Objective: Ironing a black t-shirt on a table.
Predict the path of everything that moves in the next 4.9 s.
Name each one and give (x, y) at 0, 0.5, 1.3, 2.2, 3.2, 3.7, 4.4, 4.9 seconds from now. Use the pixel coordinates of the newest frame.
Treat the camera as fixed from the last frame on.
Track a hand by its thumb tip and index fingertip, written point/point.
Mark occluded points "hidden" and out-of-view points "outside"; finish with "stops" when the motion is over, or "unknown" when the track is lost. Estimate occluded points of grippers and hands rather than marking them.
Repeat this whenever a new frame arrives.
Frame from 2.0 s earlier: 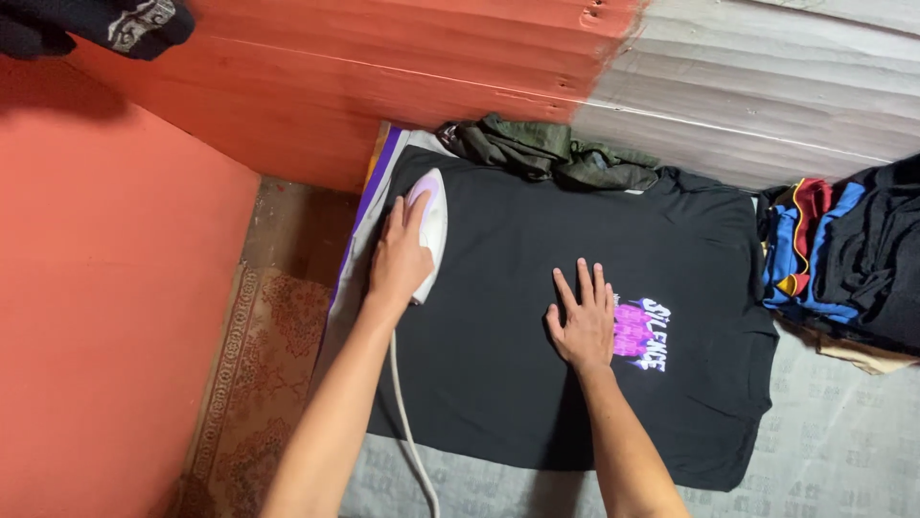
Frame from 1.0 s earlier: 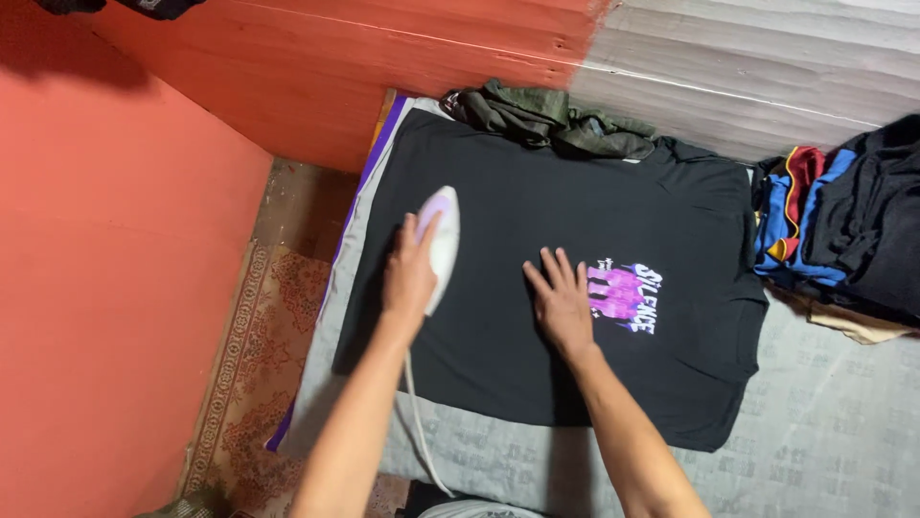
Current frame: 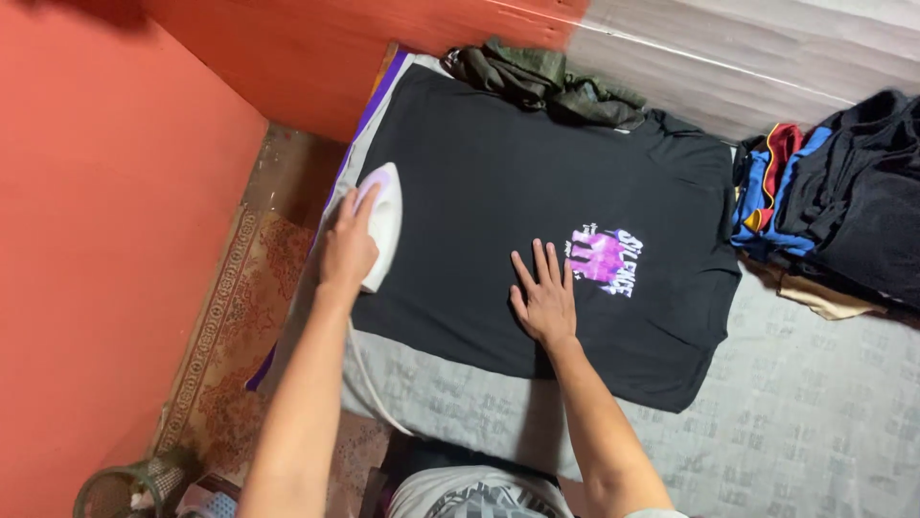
white and lilac clothes iron: (378, 227) (469, 283) (424, 251) (436, 145) (430, 111) (420, 142) (415, 133) (420, 117)
left hand: (361, 232)/(376, 182) (459, 305)/(474, 260) (405, 258)/(424, 215) (420, 143)/(441, 96) (417, 123)/(433, 70) (404, 141)/(425, 93) (400, 136)/(422, 82) (405, 116)/(420, 62)
right hand: (513, 286)/(515, 249) (517, 284)/(514, 249) (516, 281)/(518, 248) (519, 262)/(521, 226) (531, 220)/(537, 183) stops

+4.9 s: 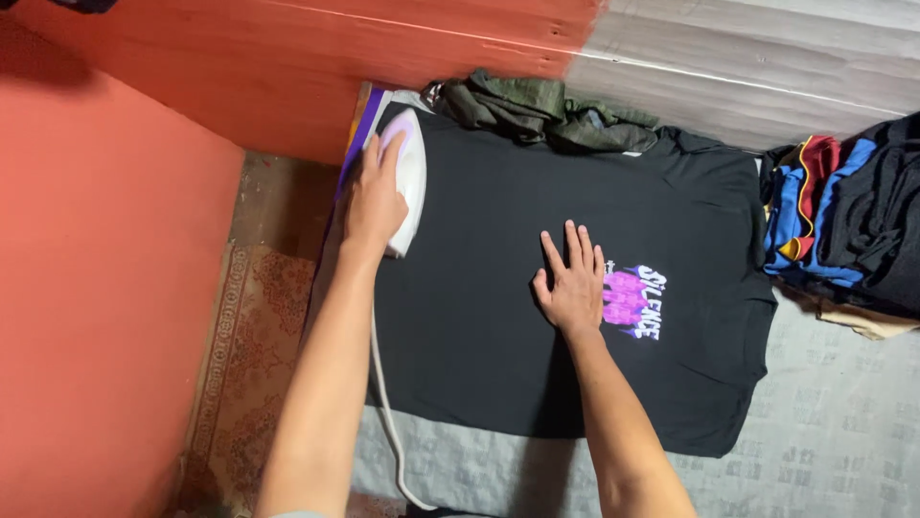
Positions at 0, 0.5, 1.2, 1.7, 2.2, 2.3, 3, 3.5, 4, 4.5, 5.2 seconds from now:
white and lilac clothes iron: (404, 184) (384, 280) (372, 307) (374, 321) (395, 237) (397, 224) (449, 208) (420, 201) (404, 176) (399, 175) (402, 200)
left hand: (387, 184)/(396, 126) (365, 283)/(379, 233) (357, 312)/(365, 265) (357, 332)/(369, 280) (375, 241)/(392, 187) (382, 223)/(395, 175) (425, 213)/(456, 166) (398, 205)/(419, 154) (390, 183)/(399, 125) (383, 177)/(394, 121) (387, 203)/(394, 146)
right hand: (541, 271)/(545, 230) (528, 312)/(522, 272) (507, 322)/(523, 273) (507, 318)/(525, 271) (517, 284)/(520, 247) (518, 277)/(517, 238) stops

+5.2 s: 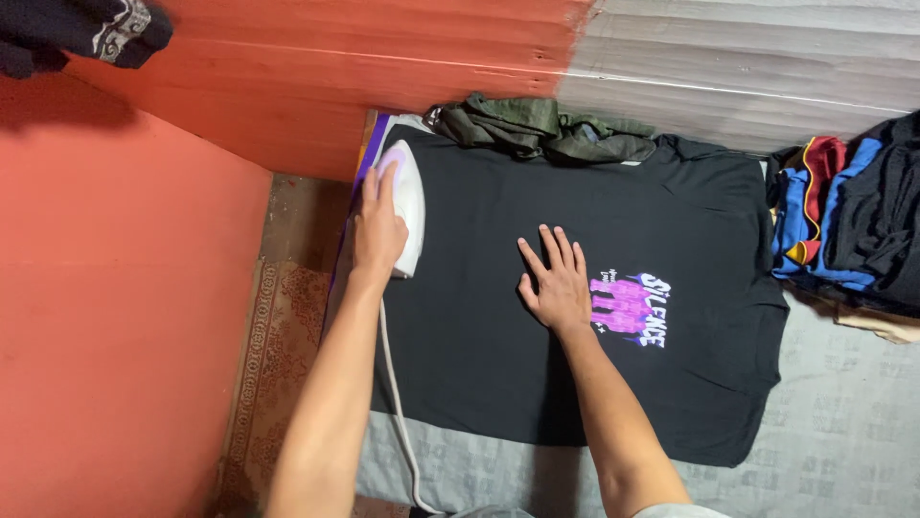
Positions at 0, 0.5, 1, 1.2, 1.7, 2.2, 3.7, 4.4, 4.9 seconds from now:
white and lilac clothes iron: (402, 210) (466, 223) (461, 352) (450, 324) (428, 343) (458, 340) (497, 286) (446, 245) (483, 257)
left hand: (389, 214)/(391, 160) (453, 224)/(468, 176) (445, 362)/(464, 319) (435, 330)/(451, 287) (409, 348)/(426, 302) (443, 348)/(456, 301) (483, 292)/(499, 247) (429, 247)/(443, 202) (466, 261)/(487, 219)
right hand: (525, 278)/(520, 239) (573, 312)/(574, 274) (574, 323)/(576, 285) (562, 335)/(558, 295) (548, 347)/(554, 308) (550, 348)/(558, 310) (584, 315)/(591, 277) stops

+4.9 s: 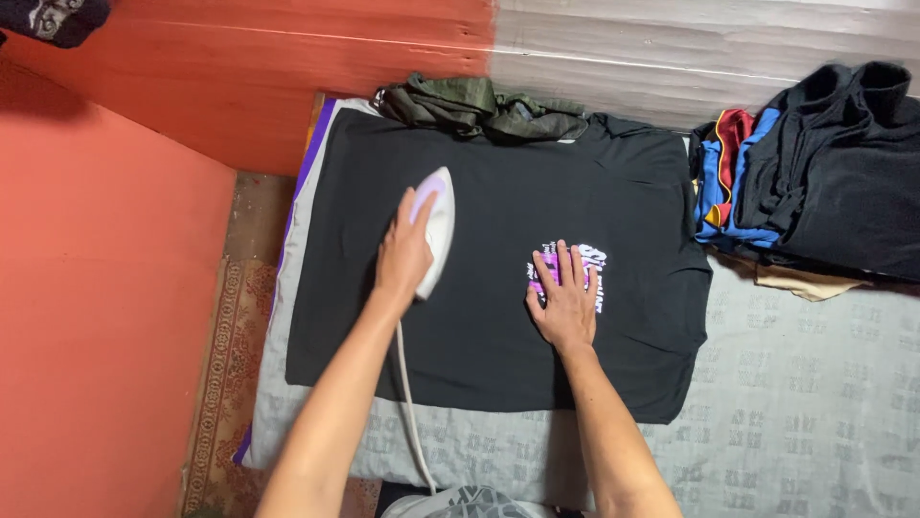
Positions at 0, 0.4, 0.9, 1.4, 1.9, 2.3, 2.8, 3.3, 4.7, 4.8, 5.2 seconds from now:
white and lilac clothes iron: (431, 233) (455, 247) (356, 234) (384, 270) (418, 226) (359, 170) (390, 224) (426, 265) (413, 293) (414, 309) (423, 277)
left hand: (416, 237)/(434, 196) (442, 249)/(456, 208) (339, 235)/(348, 187) (368, 278)/(380, 230) (402, 231)/(423, 185) (346, 172)/(352, 120) (374, 228)/(389, 185) (411, 270)/(422, 223) (407, 301)/(413, 251) (413, 321)/(419, 264) (430, 278)/(426, 229)
right hand: (532, 291)/(537, 253) (532, 291)/(537, 253) (531, 288)/(536, 251) (498, 286)/(493, 249) (489, 286)/(489, 246) (491, 287)/(492, 246) (490, 288)/(491, 247) (506, 287)/(503, 253) (532, 333)/(540, 297) (533, 343)/(542, 309) (542, 344)/(544, 312)

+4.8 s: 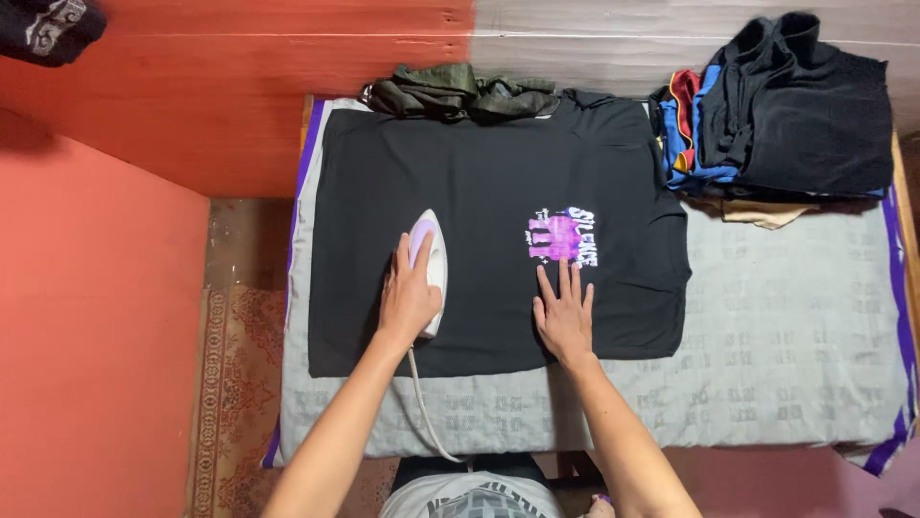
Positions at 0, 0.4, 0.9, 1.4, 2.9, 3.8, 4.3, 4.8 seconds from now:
white and lilac clothes iron: (427, 273) (431, 244) (472, 293) (532, 298) (650, 286) (657, 245) (673, 286) (655, 268)
left hand: (427, 285)/(428, 230) (437, 244)/(430, 198) (404, 267)/(392, 232) (399, 262)/(387, 229) (549, 270)/(543, 230) (547, 267)/(541, 226) (545, 264)/(541, 223) (544, 257)/(538, 220)
right hand: (537, 299)/(542, 266) (546, 298)/(543, 269) (471, 289)/(479, 242) (538, 300)/(530, 254) (660, 284)/(657, 241) (673, 241)/(672, 196) (693, 293)/(679, 248) (665, 269)/(655, 225)

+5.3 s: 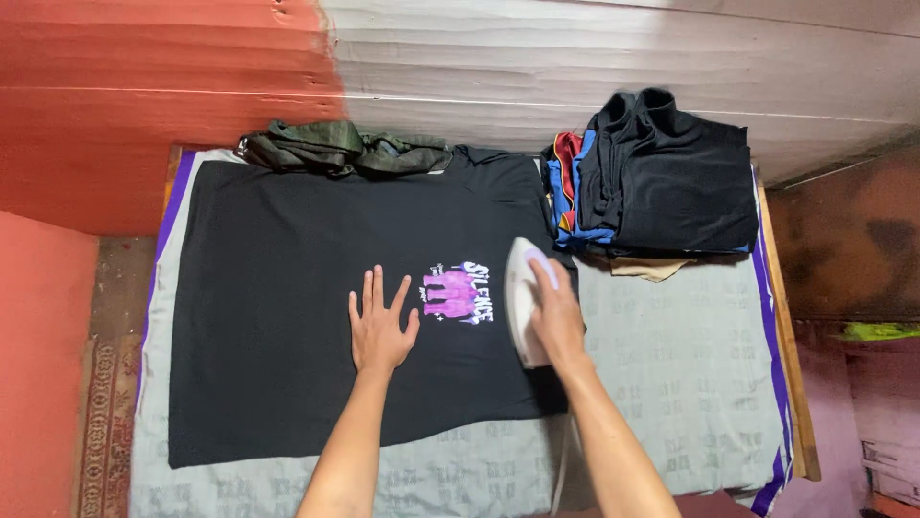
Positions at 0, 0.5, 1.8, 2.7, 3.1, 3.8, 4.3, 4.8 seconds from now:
white and lilac clothes iron: (529, 302) (537, 281) (513, 220) (518, 204) (516, 222) (515, 224) (526, 270) (512, 323)
left hand: (413, 311)/(405, 275) (411, 313)/(404, 275) (408, 308)/(400, 271) (389, 277)/(378, 240) (391, 274)/(378, 238) (391, 275)/(379, 240) (390, 277)/(377, 243) (426, 337)/(417, 298)
right hand: (544, 306)/(531, 259) (546, 279)/(555, 238) (522, 218)/(524, 173) (534, 202)/(535, 159) (529, 221)/(528, 177) (530, 221)/(529, 175) (547, 267)/(540, 228) (528, 321)/(520, 283)

